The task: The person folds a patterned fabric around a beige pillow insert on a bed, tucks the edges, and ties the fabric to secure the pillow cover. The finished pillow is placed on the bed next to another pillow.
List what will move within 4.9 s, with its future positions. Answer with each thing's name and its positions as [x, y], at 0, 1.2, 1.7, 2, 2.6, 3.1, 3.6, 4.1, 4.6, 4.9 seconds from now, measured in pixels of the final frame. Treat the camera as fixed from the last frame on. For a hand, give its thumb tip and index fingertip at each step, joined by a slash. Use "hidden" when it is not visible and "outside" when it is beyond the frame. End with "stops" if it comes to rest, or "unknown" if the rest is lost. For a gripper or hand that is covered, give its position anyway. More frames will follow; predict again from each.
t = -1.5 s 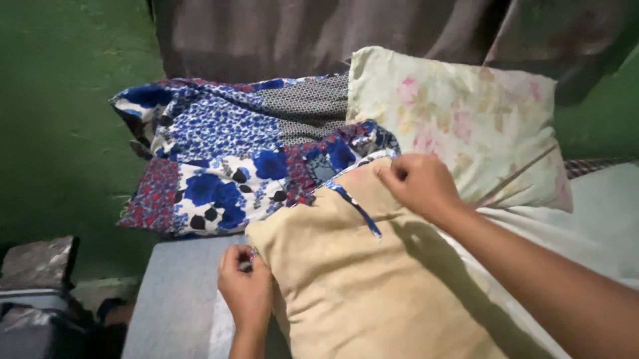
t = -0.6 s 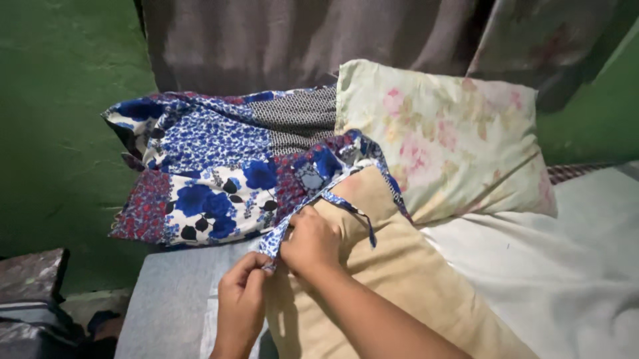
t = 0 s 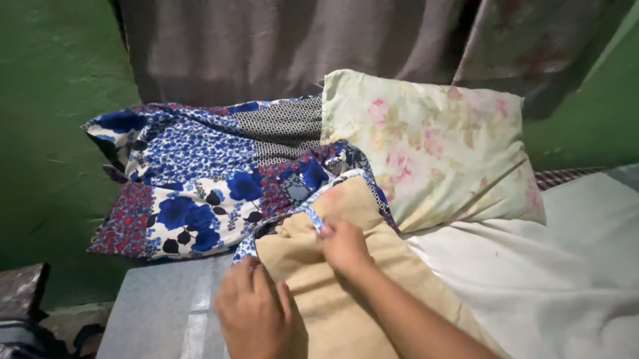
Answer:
beige pillow insert: [364, 284] [346, 329] [356, 290] [352, 281] [381, 302] [395, 306] [388, 292] [392, 294] [394, 316] [390, 326]
blue patchwork pillowcase: [300, 184] [301, 201] [285, 183] [283, 175] [286, 178] [280, 135] [304, 129] [300, 180] [290, 192] [288, 196]
left hand: [284, 289]/[260, 264] [262, 218]/[242, 226] [213, 226]/[199, 236] [215, 202]/[198, 215] [228, 213]/[212, 226] [239, 84]/[225, 78] [261, 86]/[254, 68] [265, 251]/[267, 226] [304, 263]/[267, 240] [271, 247]/[266, 254]
right hand: [324, 223]/[324, 229] [386, 285]/[385, 287] [293, 312]/[295, 289] [242, 310]/[244, 255] [301, 293]/[297, 258] [338, 335]/[336, 294] [323, 318]/[323, 271] [327, 315]/[341, 266] [314, 296]/[312, 242] [298, 309]/[282, 269]

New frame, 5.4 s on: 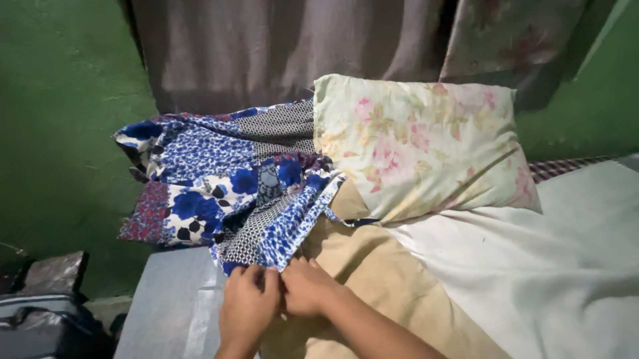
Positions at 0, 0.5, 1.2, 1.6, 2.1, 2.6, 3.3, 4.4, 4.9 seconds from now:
beige pillow insert: [384, 294] [356, 284] [359, 277] [368, 319] [364, 328] [360, 326] [369, 314] [357, 324] [354, 295]
blue patchwork pillowcase: [280, 214] [270, 216] [269, 226] [257, 229] [259, 226] [263, 228] [278, 226] [283, 221] [279, 208]
left hand: [275, 265]/[268, 270] [325, 206]/[313, 197] [343, 203]/[325, 210] [349, 201]/[345, 187] [337, 226]/[330, 220] [373, 243]/[358, 235] [369, 239]/[359, 239] [298, 272]/[300, 264] [297, 285]/[267, 262]
right hand: [289, 299]/[281, 277] [370, 216]/[373, 216] [341, 210]/[339, 199] [352, 237]/[343, 215] [355, 255]/[353, 223] [359, 256]/[362, 225] [367, 231]/[363, 212] [375, 216]/[376, 213] [404, 273]/[423, 281]

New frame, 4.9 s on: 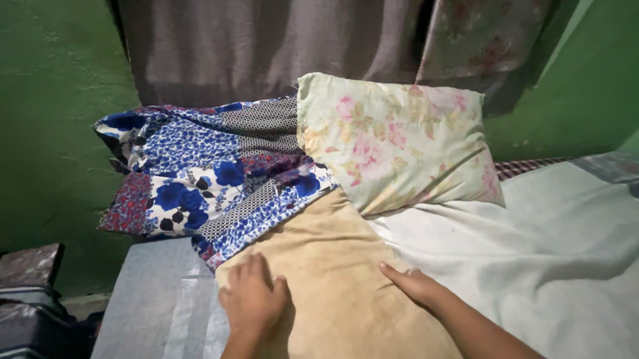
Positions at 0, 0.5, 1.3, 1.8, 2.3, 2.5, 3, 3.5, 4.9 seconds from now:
beige pillow insert: [334, 289] [336, 268] [374, 293] [370, 288] [350, 274] [340, 268] [337, 274] [358, 321] [347, 294]
blue patchwork pillowcase: [265, 204] [236, 200] [316, 164] [313, 178] [310, 181] [314, 177] [309, 175] [317, 202] [307, 199]
left hand: [281, 279]/[252, 256] [313, 237]/[271, 252] [310, 144]/[308, 162] [306, 232]/[304, 239] [315, 211]/[306, 185] [295, 180]/[288, 129] [319, 209]/[314, 203] [355, 261]/[327, 265] [406, 228]/[393, 214]
right hand: [381, 268]/[399, 277] [363, 217]/[385, 221] [425, 173]/[418, 179] [398, 215]/[395, 215] [359, 248]/[364, 203] [358, 253]/[360, 194] [361, 253]/[362, 204] [376, 254]/[377, 253] [407, 235]/[395, 235]

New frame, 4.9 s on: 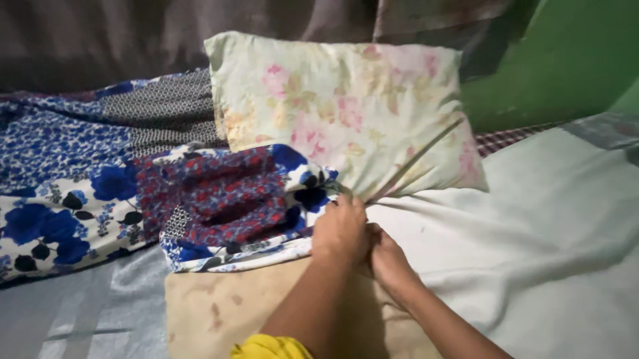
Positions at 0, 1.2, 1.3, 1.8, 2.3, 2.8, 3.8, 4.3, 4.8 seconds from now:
beige pillow insert: [300, 319] outside outside outside [359, 351] [355, 332] outside outside outside
blue patchwork pillowcase: [245, 204] [251, 199] [255, 198] [268, 217] [290, 204] [293, 204] [282, 199] [294, 211] [275, 213]
left hand: [367, 227]/[351, 211] [298, 246]/[300, 239] [283, 236]/[277, 230] [240, 282]/[237, 277] [232, 258]/[218, 242] [206, 282]/[201, 269] [248, 247]/[216, 220] [253, 223]/[271, 241] [264, 246]/[277, 261]
right hand: [371, 234]/[358, 234] [354, 245]/[354, 235] [354, 238]/[356, 230] [309, 265]/[306, 248] [235, 327]/[254, 274] [220, 291]/[236, 256] [276, 264]/[291, 242] [275, 277]/[288, 219] [286, 220]/[288, 197]

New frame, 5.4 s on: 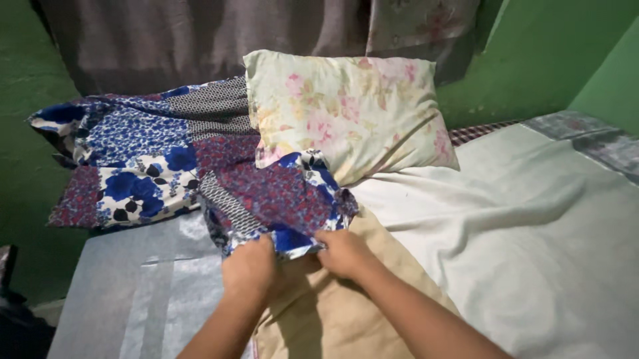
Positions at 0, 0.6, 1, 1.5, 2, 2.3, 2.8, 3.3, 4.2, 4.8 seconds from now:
beige pillow insert: [334, 304] [337, 286] [345, 279] [337, 278] [339, 282] [355, 300] [346, 299] [336, 290] [370, 325] [380, 329]
blue patchwork pillowcase: [278, 202] [276, 202] [275, 205] [271, 205] [274, 198] [290, 195] [301, 195] [297, 206] [306, 201] [309, 204]
left hand: [268, 248]/[266, 246] [308, 251]/[289, 255] [306, 252]/[292, 258] [293, 233]/[282, 252] [284, 236]/[276, 251] [278, 267]/[276, 262] [265, 252]/[265, 246] [195, 278]/[181, 276] [300, 262]/[295, 257] [322, 271]/[297, 264]
right hand: [321, 249]/[317, 238] [341, 218]/[366, 197] [352, 205]/[349, 196] [341, 198]/[335, 190] [347, 189]/[341, 199] [354, 233]/[368, 213] [381, 213]/[377, 203] [383, 213]/[382, 202] [397, 229]/[400, 231] [402, 241]/[434, 255]

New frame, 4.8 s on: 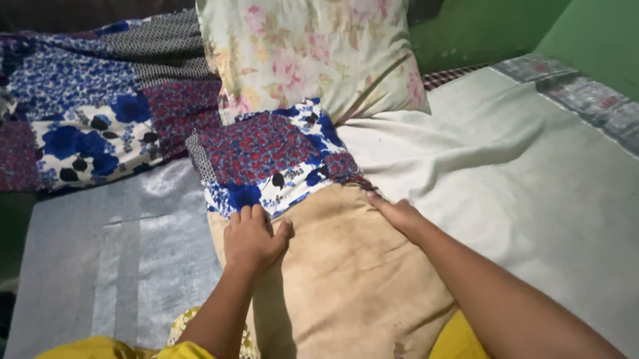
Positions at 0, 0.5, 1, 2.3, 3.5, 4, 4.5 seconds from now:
beige pillow insert: [344, 274] [359, 200] [295, 241] [277, 228] [279, 262] [284, 264] [280, 270]
blue patchwork pillowcase: [273, 160] [254, 112] [234, 120] [245, 133] [244, 155] [245, 155] [244, 146]
left hand: [287, 223]/[263, 219] [289, 127]/[274, 137] [171, 162]/[164, 170] [254, 167]/[248, 162] [287, 182]/[285, 177] [287, 198]/[284, 196] [318, 182]/[309, 166]
right hand: [366, 192]/[397, 205] [337, 69]/[355, 74] [274, 116]/[282, 133] [289, 149]/[298, 139] [312, 187]/[316, 194] [312, 195]/[324, 179] [302, 213]/[312, 177]

